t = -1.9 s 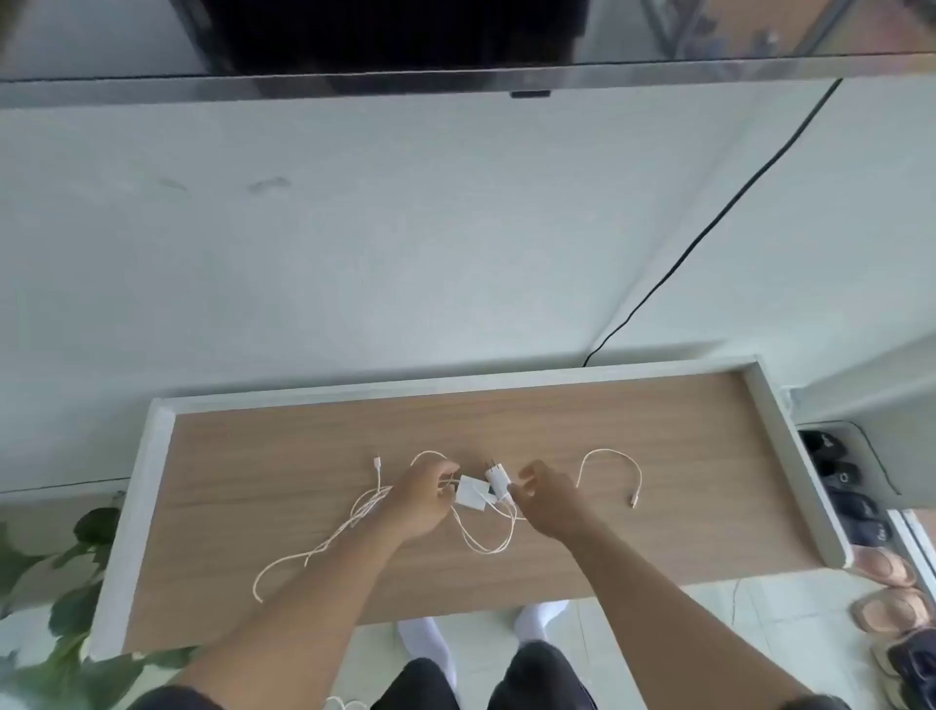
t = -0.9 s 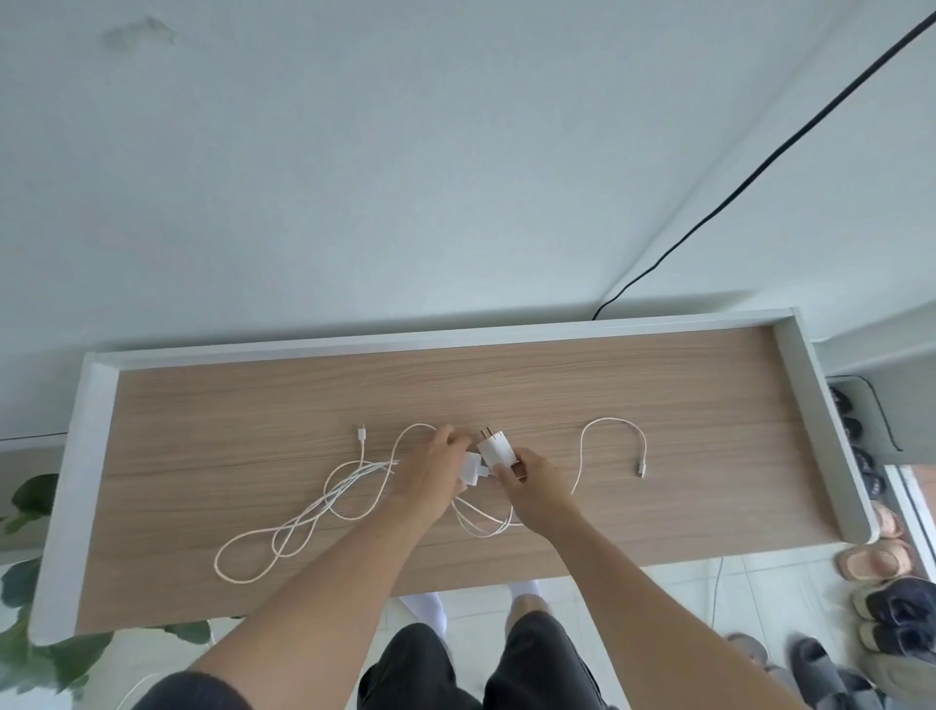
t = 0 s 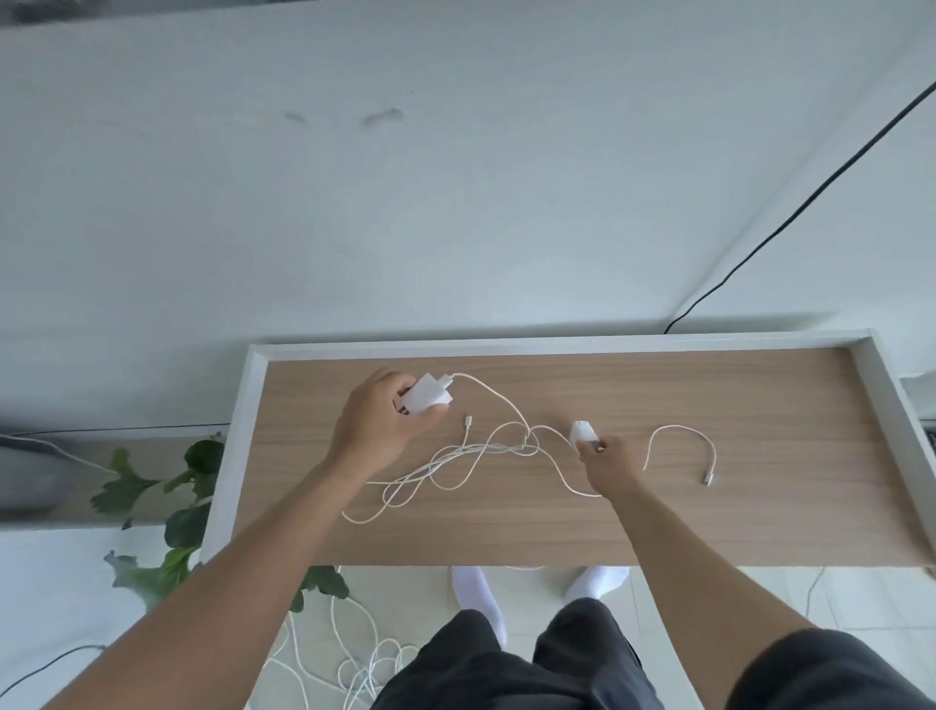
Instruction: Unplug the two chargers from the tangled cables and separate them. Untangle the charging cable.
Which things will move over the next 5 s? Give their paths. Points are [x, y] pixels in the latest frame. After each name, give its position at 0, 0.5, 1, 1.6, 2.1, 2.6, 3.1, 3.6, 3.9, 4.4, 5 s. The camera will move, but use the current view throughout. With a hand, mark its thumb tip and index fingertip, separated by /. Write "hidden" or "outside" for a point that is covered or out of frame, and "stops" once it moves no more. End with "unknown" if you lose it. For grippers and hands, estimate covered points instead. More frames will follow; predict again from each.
larger square white charger with cable: [426, 394] [460, 400] [459, 316] [358, 408] [354, 482] [365, 505] [406, 453] [306, 479] [323, 490] [402, 466] [406, 468]
smaller narrow white charger with cable: [584, 433] [538, 418] [530, 421] [538, 421] hidden hidden hidden hidden hidden [535, 419] [528, 421]
left hand: [443, 406]/[420, 404] [477, 413]/[467, 403] [458, 322]/[471, 314] [382, 417]/[364, 406] [375, 485]/[359, 487] [438, 419]/[438, 436] [355, 369]/[368, 390] [410, 380]/[399, 420] [424, 356]/[439, 390] [356, 353]/[364, 379] [494, 410]/[486, 394]
right hand: [584, 448]/[585, 465] [529, 429]/[535, 415] [527, 399]/[526, 410] [527, 400]/[533, 410] [477, 446]/[478, 450] [462, 447]/[473, 444] [494, 449]/[500, 444] [471, 420]/[474, 418] [471, 420]/[475, 422] [518, 424]/[524, 428] [498, 409]/[502, 402]

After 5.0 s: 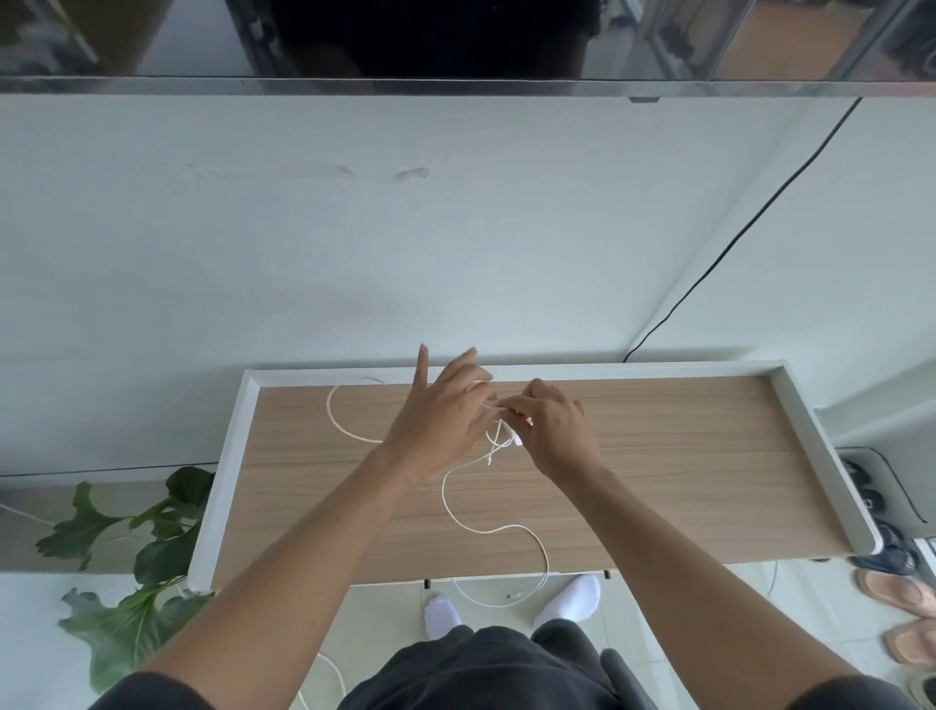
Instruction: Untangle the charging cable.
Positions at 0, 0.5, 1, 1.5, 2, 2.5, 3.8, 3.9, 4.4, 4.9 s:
larger square white charger with cable: [422, 459] [425, 458] [425, 458] [427, 454] [429, 450] [424, 454] [357, 420] [358, 415] [376, 407] [376, 407]
left hand: [496, 409]/[486, 399] [480, 346]/[486, 366] [421, 351]/[422, 328] [533, 377]/[527, 402] [483, 334]/[488, 358] [371, 364]/[386, 369] [348, 431]/[354, 409] [348, 427]/[352, 404] [479, 441]/[488, 427] [519, 444]/[525, 433]
right hand: [497, 411]/[499, 407] [527, 408]/[535, 412] [550, 397]/[550, 400] [540, 383]/[540, 388] [528, 402]/[518, 385] [500, 454]/[498, 458] [638, 393]/[612, 393] [642, 393]/[620, 394] [623, 417]/[612, 420] [581, 402]/[576, 395]

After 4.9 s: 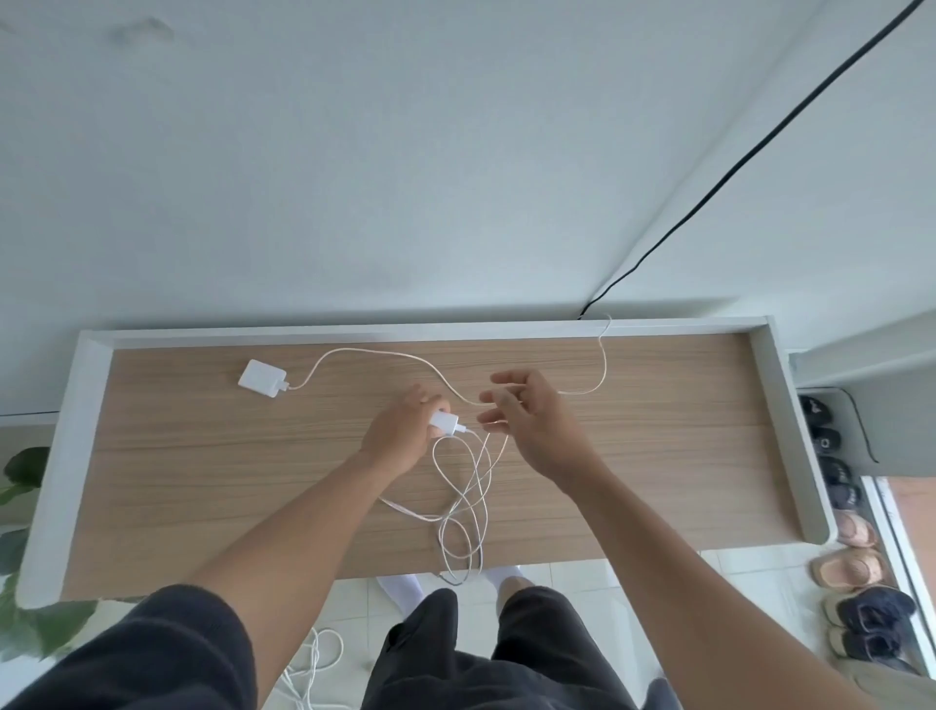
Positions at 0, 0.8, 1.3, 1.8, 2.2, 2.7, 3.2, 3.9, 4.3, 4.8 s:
smaller narrow white charger with cable: [443, 422] [255, 445] [140, 502] [89, 528] [78, 528] [89, 527] [98, 525] [83, 532] [95, 525] [87, 530]
left hand: [436, 427]/[444, 413] [239, 455]/[249, 431] [154, 500]/[152, 492] [239, 446]/[251, 455] [94, 415]/[123, 431] [269, 467]/[279, 448] [187, 424]/[194, 436] [269, 428]/[272, 452] [229, 406]/[238, 427] [244, 412]/[254, 436]
right hand: [501, 393]/[497, 383] [378, 459]/[390, 462] [355, 449]/[363, 454] [281, 467]/[290, 466] [337, 470]/[343, 472] [294, 463]/[304, 460] [357, 428]/[364, 427] [266, 471]/[284, 444] [344, 449]/[359, 436] [335, 455]/[335, 417]

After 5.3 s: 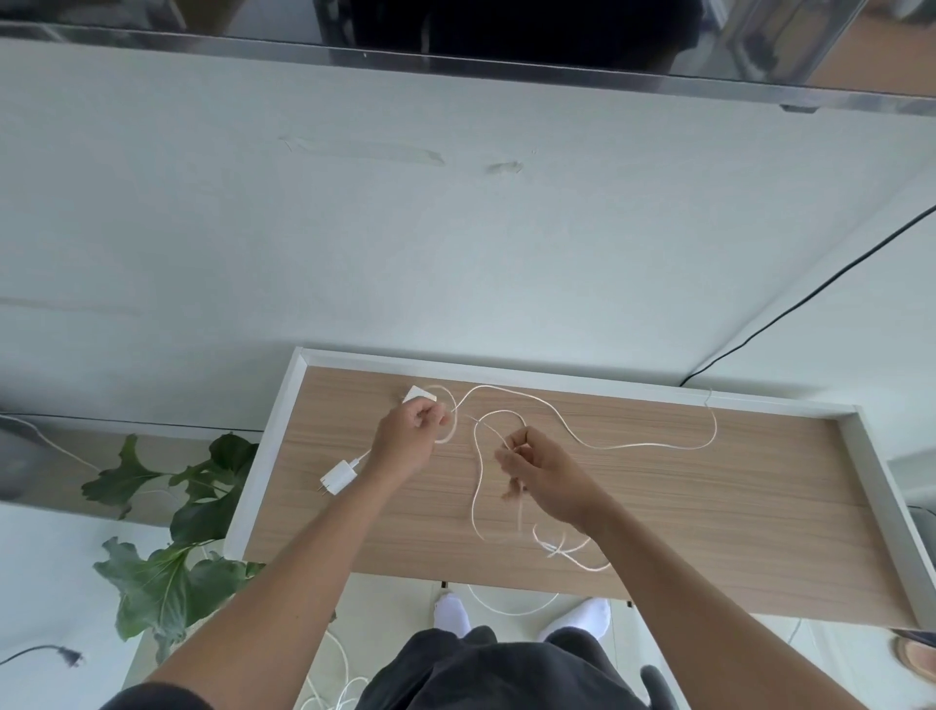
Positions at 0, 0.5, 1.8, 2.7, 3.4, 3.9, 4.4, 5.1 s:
smaller narrow white charger with cable: [339, 477] [338, 475] [346, 476] [405, 487] [441, 494] [419, 488] [408, 483] [372, 474]
left hand: [438, 408]/[445, 417] [433, 399]/[448, 410] [508, 409]/[500, 370] [699, 418]/[711, 443] [814, 491]/[778, 476] [710, 512]/[690, 538] [639, 476]/[619, 499] [567, 514]/[571, 518]
right hand: [498, 451]/[508, 462] [531, 441]/[528, 452] [638, 461]/[630, 474] [767, 480]/[777, 493] [843, 437]/[819, 478] [894, 459]/[856, 466] [877, 475]/[848, 475] [794, 508]/[785, 505]

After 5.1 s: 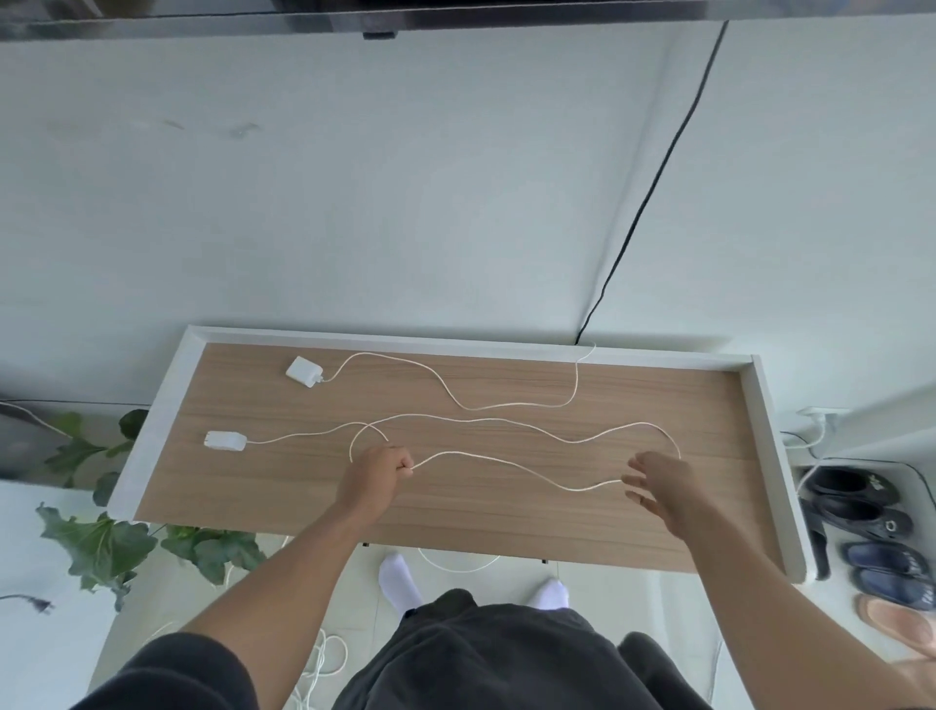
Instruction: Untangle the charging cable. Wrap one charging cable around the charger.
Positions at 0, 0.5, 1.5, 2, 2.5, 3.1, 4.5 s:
larger square white charger with cable: [304, 372] [304, 372] [307, 409] [275, 408] [220, 351] [193, 325] [236, 362]
left hand: [405, 472]/[408, 476] [285, 457]/[296, 448] [278, 416]/[301, 393] [259, 409]/[267, 393] [207, 364]/[223, 344] [173, 334]/[196, 324] [207, 366]/[204, 354]
right hand: [638, 461]/[630, 458] [459, 423]/[462, 416] [345, 415]/[337, 394] [303, 389]/[315, 393] [223, 323]/[196, 311] [220, 348]/[214, 354] [238, 393]/[241, 417]

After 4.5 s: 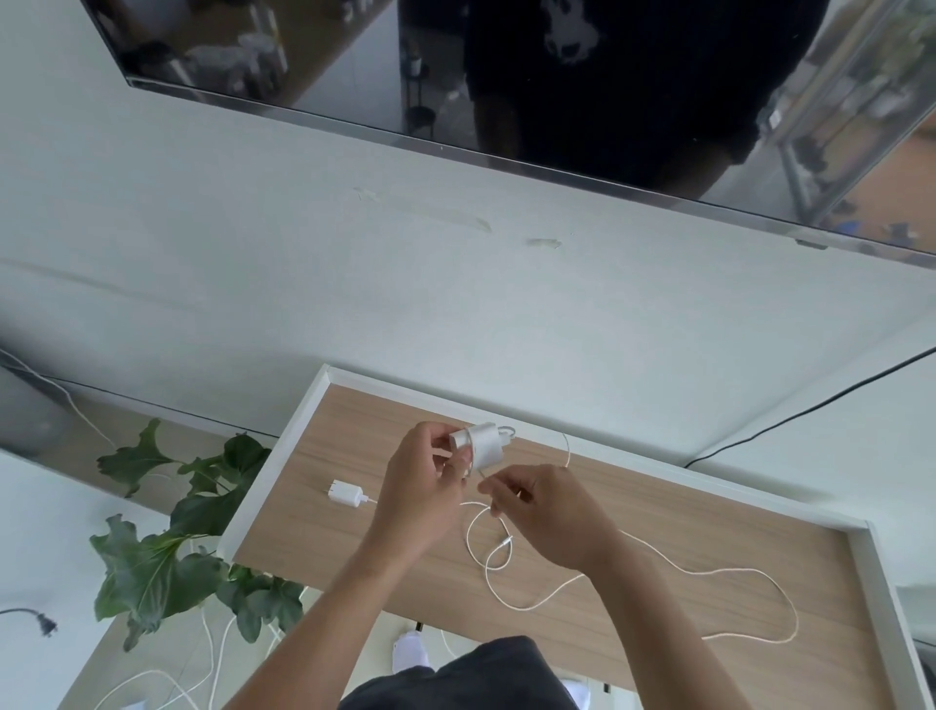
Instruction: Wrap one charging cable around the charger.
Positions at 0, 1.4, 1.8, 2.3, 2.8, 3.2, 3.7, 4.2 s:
larger square white charger with cable: [481, 445] [474, 451] [504, 474] [500, 447] [500, 445] [484, 450] [515, 485] [479, 426]
left hand: [462, 445]/[457, 431] [441, 461]/[460, 426] [466, 471]/[496, 438] [475, 451]/[480, 426] [475, 442]/[477, 430] [464, 444]/[459, 425] [490, 466]/[508, 441] [458, 426]/[459, 402]
right hand: [494, 481]/[489, 507] [484, 465]/[482, 485] [515, 427]/[514, 438] [515, 441]/[522, 468] [512, 460]/[524, 496] [494, 477]/[489, 502] [510, 445]/[520, 444] [500, 459]/[490, 476]

